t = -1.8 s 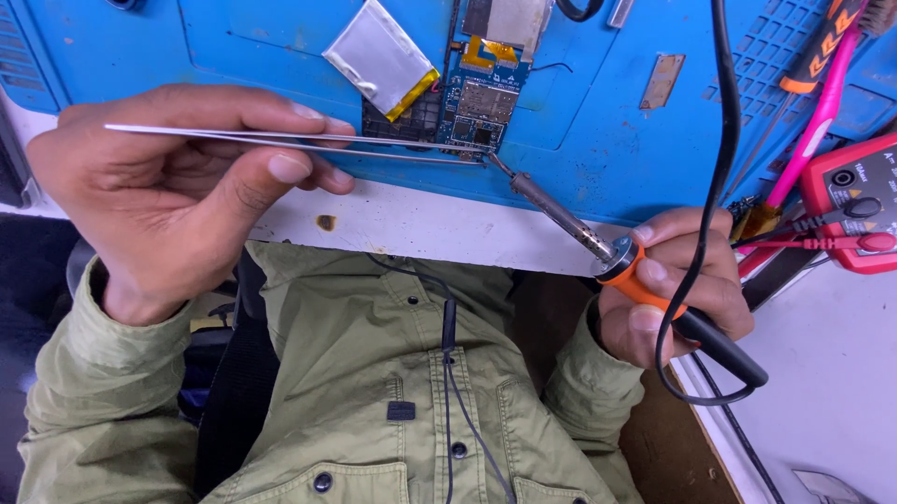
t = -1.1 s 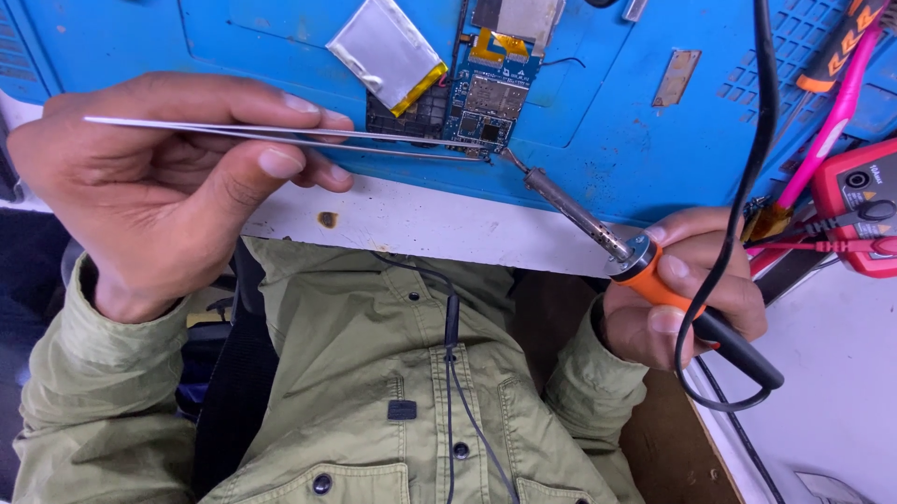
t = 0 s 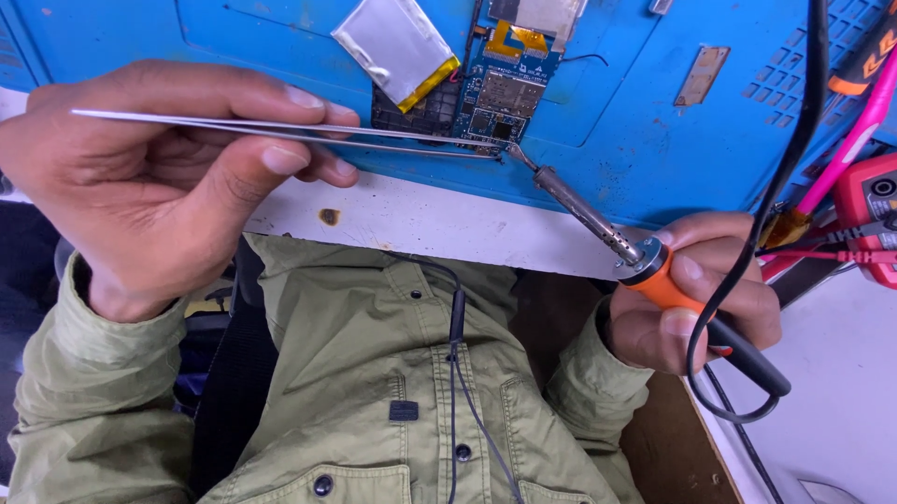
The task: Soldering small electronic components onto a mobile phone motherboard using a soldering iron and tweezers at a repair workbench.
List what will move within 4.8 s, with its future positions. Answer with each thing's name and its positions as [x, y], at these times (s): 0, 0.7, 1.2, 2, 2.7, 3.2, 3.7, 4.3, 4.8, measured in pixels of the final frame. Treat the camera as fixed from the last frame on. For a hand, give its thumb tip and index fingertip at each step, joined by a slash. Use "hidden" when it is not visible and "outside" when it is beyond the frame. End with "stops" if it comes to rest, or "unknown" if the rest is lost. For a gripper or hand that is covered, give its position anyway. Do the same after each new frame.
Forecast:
right hand: [691, 315]/[692, 282] [686, 320]/[684, 286] [692, 322]/[690, 286] [688, 319]/[688, 287] [676, 325]/[683, 296] [674, 322]/[680, 297] [677, 324]/[683, 293] stops

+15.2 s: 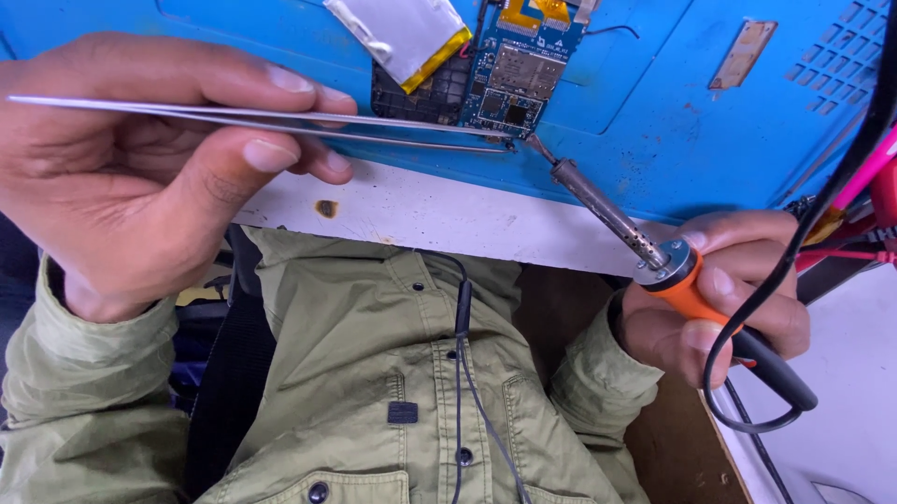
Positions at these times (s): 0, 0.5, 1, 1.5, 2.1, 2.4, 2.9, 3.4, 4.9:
long metal tweezers: [261, 120] [263, 123] [264, 121] [262, 122] [265, 123] [265, 119] [242, 230] [602, 217] [789, 181]
orange and black soldering iron: [669, 266] [666, 264] [667, 265] [665, 264] [662, 267] [690, 277] [752, 291] [821, 305] [821, 308]
left hand: [283, 134]/[286, 86] [283, 134]/[287, 88] [284, 132]/[291, 86] [281, 133]/[288, 86] [287, 127]/[288, 89] [283, 127]/[280, 94] [203, 289]/[202, 240] [576, 363]/[618, 368] unknown
right hand: [715, 337]/[710, 289] [709, 329]/[707, 288] [709, 329]/[707, 286] [708, 330]/[706, 288] [708, 327]/[707, 288] [749, 340]/[735, 292] [840, 361]/[785, 278] [862, 352]/[872, 303] [866, 362]/[871, 308]

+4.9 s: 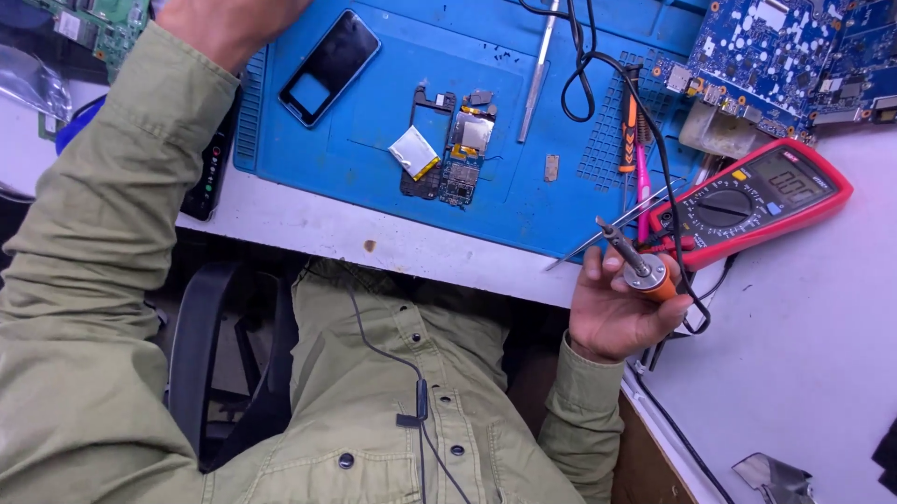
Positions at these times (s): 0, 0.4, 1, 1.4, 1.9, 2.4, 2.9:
orange and black soldering iron: [646, 274] [591, 272] [556, 262] [546, 261] stops
right hand: [685, 306]/[664, 265] [599, 299]/[618, 273] [559, 280]/[582, 272] [547, 277]/[571, 269] [545, 279]/[567, 268] stops

